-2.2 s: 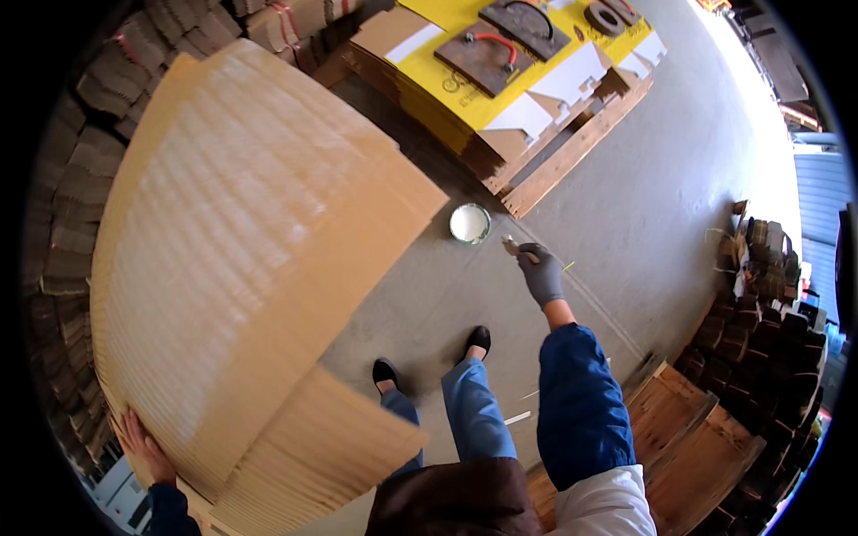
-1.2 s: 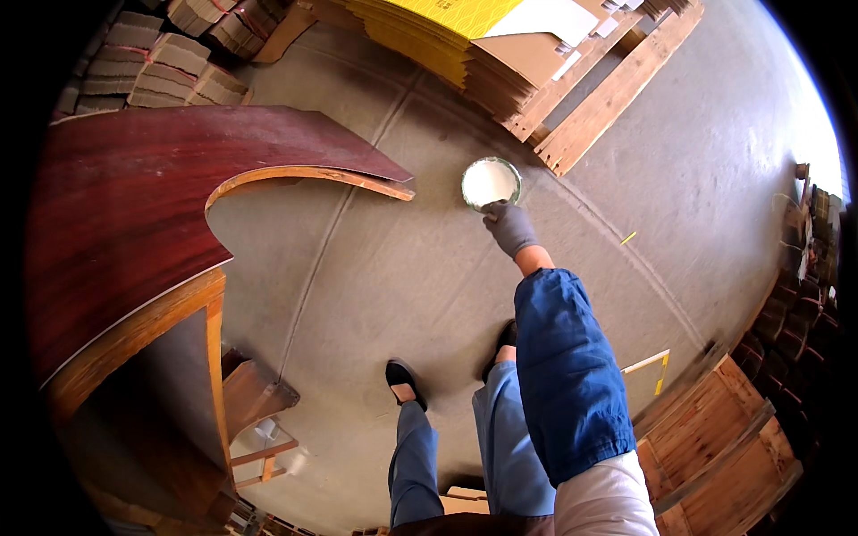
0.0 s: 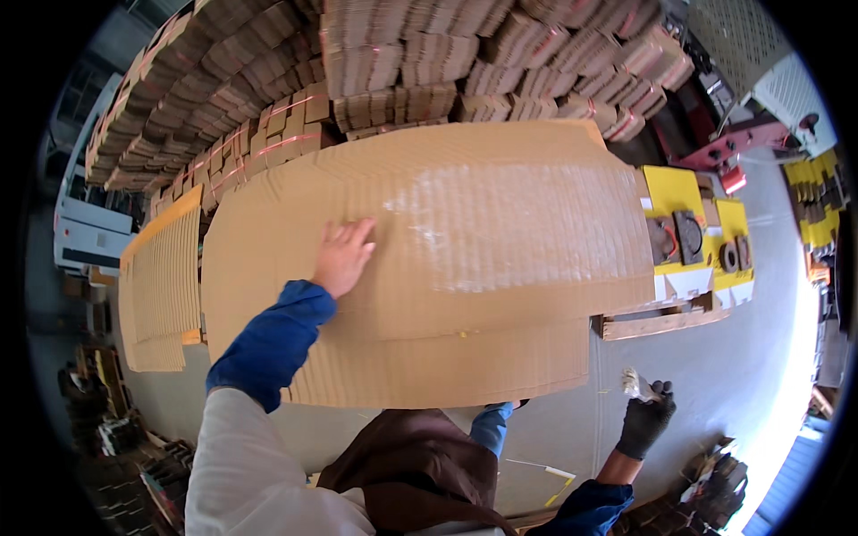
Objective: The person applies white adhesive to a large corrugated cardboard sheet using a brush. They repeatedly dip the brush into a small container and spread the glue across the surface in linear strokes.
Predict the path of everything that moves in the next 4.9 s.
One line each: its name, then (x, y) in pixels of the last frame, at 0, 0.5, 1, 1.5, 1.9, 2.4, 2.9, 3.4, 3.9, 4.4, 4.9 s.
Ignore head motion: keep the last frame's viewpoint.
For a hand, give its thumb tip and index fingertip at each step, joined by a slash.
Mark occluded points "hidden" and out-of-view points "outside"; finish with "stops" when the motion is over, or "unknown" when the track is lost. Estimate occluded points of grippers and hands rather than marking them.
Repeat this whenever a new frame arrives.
wooden-handled glue brush: (641, 387) (545, 307) (491, 266) (364, 201) (389, 191) (362, 184) (351, 187) (346, 181) (349, 182) (344, 195) (345, 208)
left hand: (367, 247)/(370, 222) (307, 266)/(305, 242) (320, 269)/(319, 244) (324, 270)/(323, 247) stops
right hand: (671, 400)/(668, 387) (593, 328)/(580, 310) (532, 271)/(519, 261) (383, 186)/(379, 187) (393, 177)/(396, 178) (364, 176)/(367, 177) (354, 173)/(355, 176) (345, 165)/(352, 168) (344, 162)/(352, 168) (345, 186)/(350, 188) (350, 203)/(351, 201)

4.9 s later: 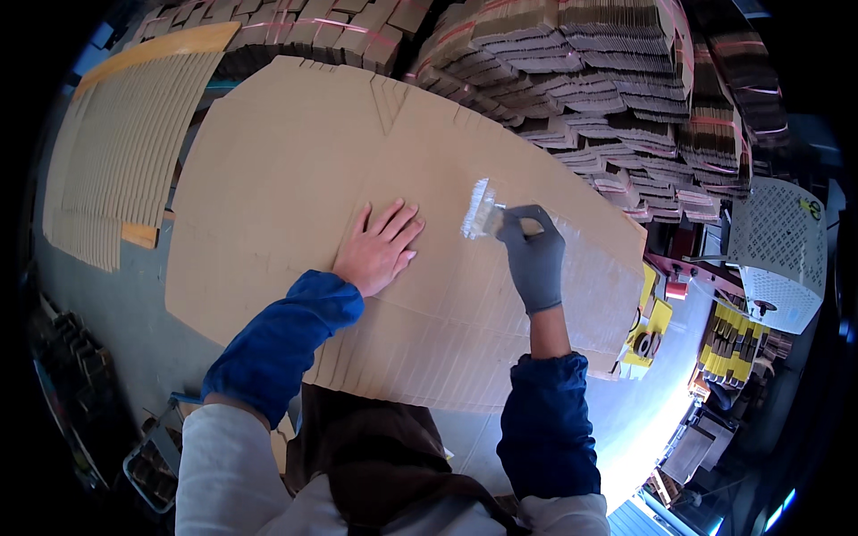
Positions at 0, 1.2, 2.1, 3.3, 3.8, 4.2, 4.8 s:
wooden-handled glue brush: (497, 221) (488, 257) (481, 269) (459, 316) (460, 286) (498, 237) (515, 217)
right hand: (508, 222)/(509, 220) (492, 258)/(497, 252) (480, 277)/(485, 269) (458, 332)/(462, 323) (465, 297)/(468, 286) (502, 242)/(504, 235) (526, 216)/(525, 214)

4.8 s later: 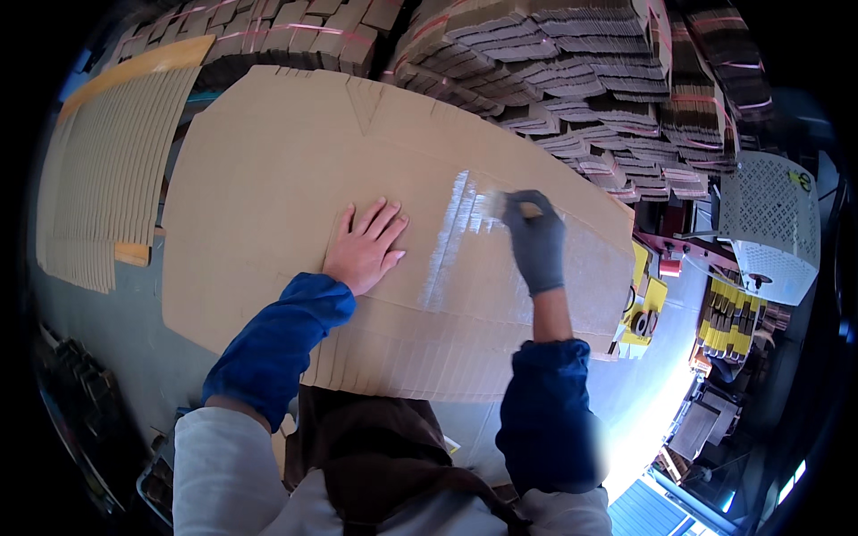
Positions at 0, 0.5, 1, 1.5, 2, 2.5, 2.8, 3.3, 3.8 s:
wooden-handled glue brush: (501, 206) (567, 227) (528, 213) (497, 195) (497, 183) (522, 202) (560, 223) (506, 241) (476, 218)
right hand: (512, 205)/(511, 203) (559, 226)/(560, 217) (526, 237)/(526, 220) (506, 203)/(506, 195) (506, 183)/(504, 182) (523, 210)/(523, 212) (562, 228)/(560, 228) (512, 258)/(511, 254) (481, 226)/(479, 217)

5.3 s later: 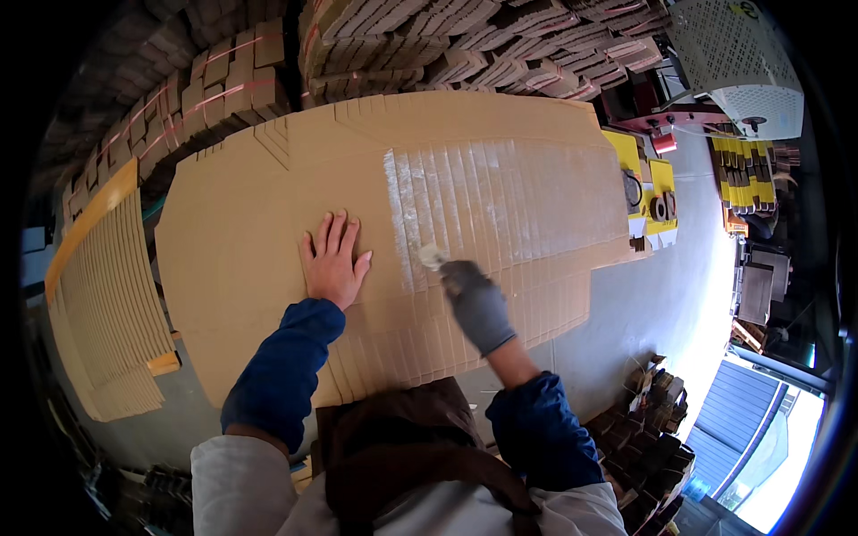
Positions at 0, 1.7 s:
wooden-handled glue brush: (436, 260) (506, 258)
right hand: (459, 273)/(458, 263) (509, 290)/(504, 280)

